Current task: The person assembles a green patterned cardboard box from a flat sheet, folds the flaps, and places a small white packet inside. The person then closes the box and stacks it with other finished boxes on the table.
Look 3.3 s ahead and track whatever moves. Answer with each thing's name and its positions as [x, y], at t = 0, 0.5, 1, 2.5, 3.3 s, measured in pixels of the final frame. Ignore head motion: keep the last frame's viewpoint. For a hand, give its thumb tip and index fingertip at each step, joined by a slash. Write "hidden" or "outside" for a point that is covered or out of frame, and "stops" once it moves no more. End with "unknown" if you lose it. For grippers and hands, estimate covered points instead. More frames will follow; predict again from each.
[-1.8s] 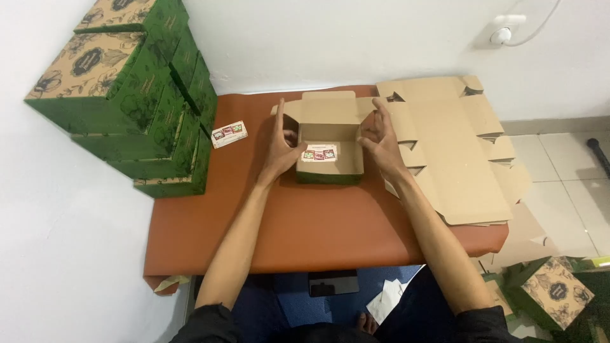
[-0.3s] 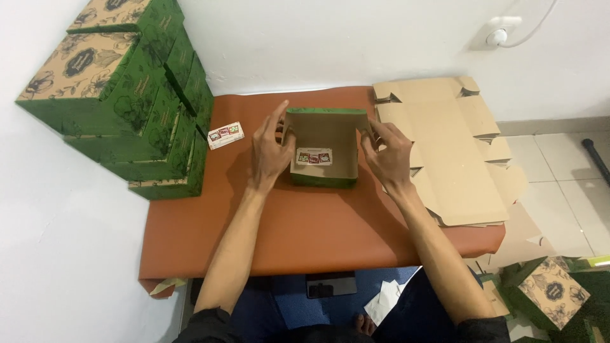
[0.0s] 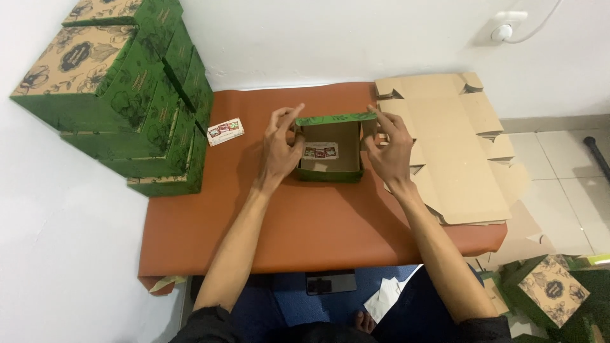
left hand: [296, 133]/[302, 105] [300, 143]/[308, 121] [313, 152]/[319, 129] [306, 151]/[317, 137] [305, 166]/[320, 130]
right hand: [374, 133]/[370, 107] [372, 144]/[360, 117] [350, 159]/[346, 123] [345, 151]/[340, 135] [340, 159]/[338, 136]

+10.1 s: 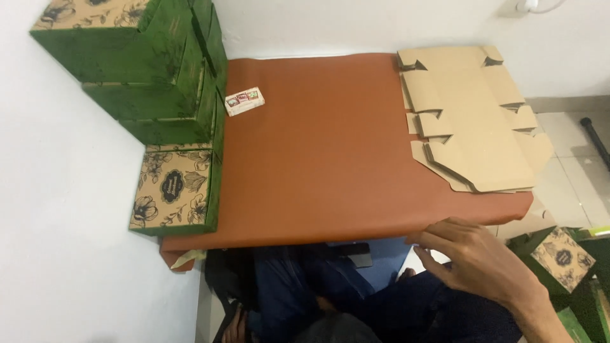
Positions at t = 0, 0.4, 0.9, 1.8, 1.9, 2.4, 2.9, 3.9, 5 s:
flat die-cut cardboard box sheet: [471, 116] [471, 116] [471, 116] [471, 116] [471, 116] [471, 116] [471, 116] [467, 118] [347, 122]
left hand: [254, 323]/[245, 307] [252, 326]/[244, 308] [248, 329]/[242, 312] [259, 325]/[244, 309] [258, 327]/[247, 310] [255, 321]/[240, 306] [323, 248]/[327, 246] [450, 151]/[438, 140] [304, 148]/[300, 138]
right hand: [418, 251]/[408, 243] [417, 253]/[411, 249] [475, 250]/[481, 259] [444, 271]/[438, 279] [435, 263]/[431, 271] [412, 251]/[410, 256] [533, 176]/[539, 170] [522, 150]/[530, 147] [398, 160]/[398, 142]

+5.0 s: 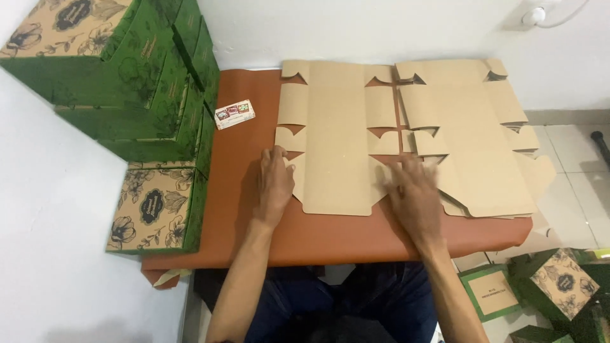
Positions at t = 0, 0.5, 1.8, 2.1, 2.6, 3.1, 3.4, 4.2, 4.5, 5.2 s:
left hand: [290, 168]/[286, 157] [293, 172]/[282, 169] [306, 178]/[288, 153] [308, 188]/[277, 166] [355, 207]/[338, 179] [308, 195]/[289, 159] [309, 202]/[320, 186] [334, 210]/[319, 197] [332, 209]/[326, 191] [330, 211]/[324, 190]
right hand: [388, 180]/[388, 163] [412, 175]/[423, 157] [365, 193]/[352, 182] [364, 191]/[354, 187] [352, 199]/[352, 184] [381, 195]/[393, 161] [376, 205]/[364, 193] [357, 209]/[366, 197] [357, 208]/[364, 197] [367, 152]/[361, 134]

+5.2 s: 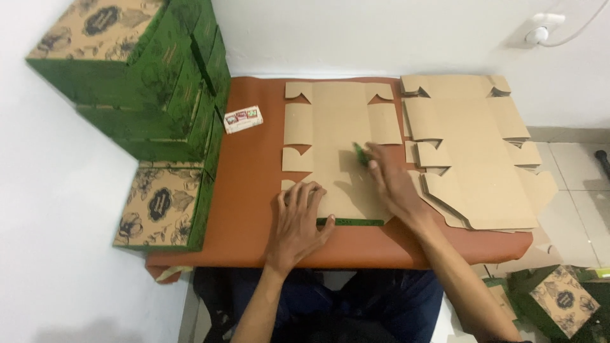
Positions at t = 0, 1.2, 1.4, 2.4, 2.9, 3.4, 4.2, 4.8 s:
flat die-cut cardboard box sheet: [341, 152] [346, 150] [345, 151] [346, 152] [352, 157] [362, 181] [340, 167] [340, 166]
left hand: [332, 217]/[327, 196] [357, 188]/[340, 164] [355, 189]/[340, 167] [316, 173]/[310, 158] [328, 230]/[329, 227] [324, 221]/[307, 160] [315, 166]/[307, 154] [343, 183]/[329, 153]
right hand: [372, 161]/[366, 144] [357, 177]/[352, 162] [358, 177]/[352, 163] [380, 171]/[381, 160] [381, 235]/[374, 213] [413, 184]/[421, 161] [365, 147]/[362, 135] [340, 170]/[348, 139]

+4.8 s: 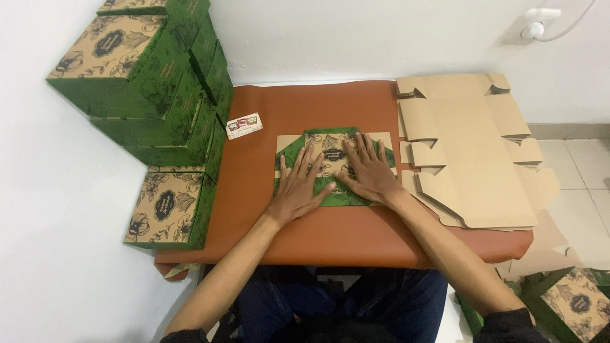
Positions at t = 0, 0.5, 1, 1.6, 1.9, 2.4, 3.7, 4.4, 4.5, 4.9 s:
flat die-cut cardboard box sheet: [335, 169] [335, 169] [335, 168] [337, 156] [335, 160] [333, 165] [316, 181] [335, 162] [337, 159] [334, 146]
left hand: [336, 184]/[324, 156] [326, 189]/[323, 158] [312, 178]/[294, 136] [303, 157]/[291, 141] [291, 169]/[304, 162] [303, 186]/[310, 178] [301, 202]/[297, 189] [320, 161]/[339, 146] [317, 145]/[338, 135] [306, 120]/[319, 99]
right hand: [334, 172]/[342, 142] [335, 183]/[339, 146] [351, 180]/[355, 138] [363, 151]/[375, 129] [373, 156]/[376, 162] [351, 165]/[382, 179] [346, 172]/[347, 162] [337, 207]/[329, 204] [341, 207]/[326, 199] [347, 179]/[345, 157]

